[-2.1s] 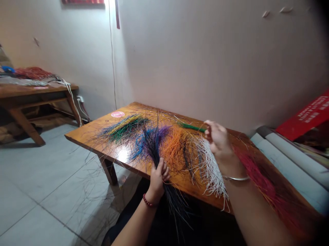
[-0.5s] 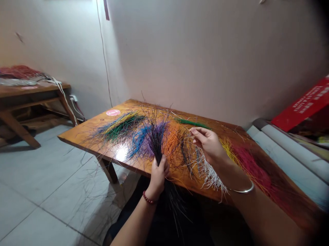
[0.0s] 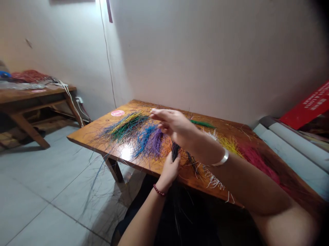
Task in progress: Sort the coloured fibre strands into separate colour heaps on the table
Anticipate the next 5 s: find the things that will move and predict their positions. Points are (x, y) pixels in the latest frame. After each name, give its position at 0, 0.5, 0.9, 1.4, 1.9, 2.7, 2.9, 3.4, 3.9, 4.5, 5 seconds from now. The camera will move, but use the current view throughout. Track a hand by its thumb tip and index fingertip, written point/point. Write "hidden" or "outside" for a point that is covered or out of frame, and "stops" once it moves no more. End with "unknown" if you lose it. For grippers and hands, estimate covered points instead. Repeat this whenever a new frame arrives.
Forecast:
bundle of dark mixed fibre strands: (175, 153) (174, 154) (169, 153) (171, 154) (172, 155) (167, 156) (156, 157) (125, 158) (148, 150) (181, 138) (196, 155)
left hand: (182, 155)/(179, 153) (180, 152)/(179, 153) (176, 150)/(173, 155) (180, 151)/(174, 156) (182, 151)/(175, 158) (175, 151)/(170, 159) (165, 152)/(161, 162) (134, 153)/(134, 158) (146, 144)/(155, 149) (183, 136)/(182, 148) (198, 152)/(201, 164)
right hand: (154, 110)/(151, 114) (148, 117)/(144, 115) (183, 141)/(182, 146) (179, 148)/(178, 150) (178, 152)/(177, 151) (179, 152)/(176, 152) (195, 135)/(194, 135) (162, 127)/(163, 130) (177, 138)/(175, 141) (189, 138)/(187, 139) (207, 149)/(205, 153)

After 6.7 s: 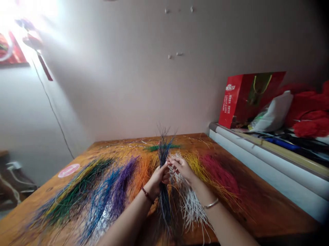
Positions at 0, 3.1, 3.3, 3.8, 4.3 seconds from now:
right hand: (170, 159)/(167, 160) outside (170, 185)/(169, 177) (175, 188)/(177, 189) (189, 199)/(202, 210)

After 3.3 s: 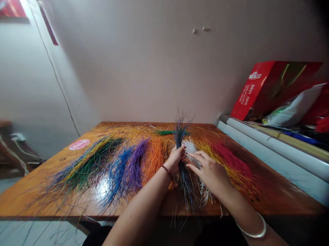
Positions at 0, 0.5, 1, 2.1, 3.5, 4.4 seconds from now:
left hand: (187, 143)/(182, 150) (187, 143)/(184, 149) (189, 146)/(186, 151) (189, 148)/(184, 152) (190, 144)/(182, 149) (176, 138)/(176, 142)
right hand: (190, 163)/(189, 157) (194, 167)/(193, 169) (224, 174)/(232, 186) (160, 128)/(156, 125) (187, 140)/(184, 141) (192, 145)/(192, 149)

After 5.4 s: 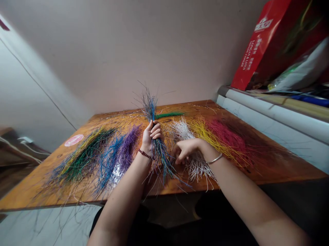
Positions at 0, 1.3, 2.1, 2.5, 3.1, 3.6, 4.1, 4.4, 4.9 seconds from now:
bundle of dark mixed fibre strands: (153, 126) (166, 133) (165, 133) (164, 133) (165, 133) stops
left hand: (152, 121)/(153, 123) (174, 127)/(169, 133) (171, 125)/(170, 132) (171, 126)/(168, 134) (172, 126)/(168, 134) stops
right hand: (178, 166)/(172, 163) (172, 122)/(171, 125) (173, 123)/(175, 124) (173, 123)/(173, 122) (173, 125)/(175, 122) (177, 125)/(179, 122) (177, 123)/(177, 122) (176, 122)/(177, 121) (177, 119)/(174, 120)

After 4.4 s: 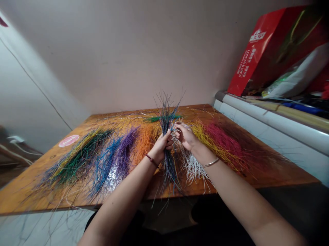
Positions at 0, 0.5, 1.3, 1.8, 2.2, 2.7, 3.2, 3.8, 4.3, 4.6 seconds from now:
right hand: (175, 125)/(176, 124) (176, 122)/(173, 123) (181, 119)/(183, 124) (171, 128)/(173, 126) (174, 126)/(177, 128) (175, 126)/(178, 128) (172, 128)/(173, 128) (176, 124)/(176, 127) (174, 125)/(176, 128) (177, 122)/(177, 125)

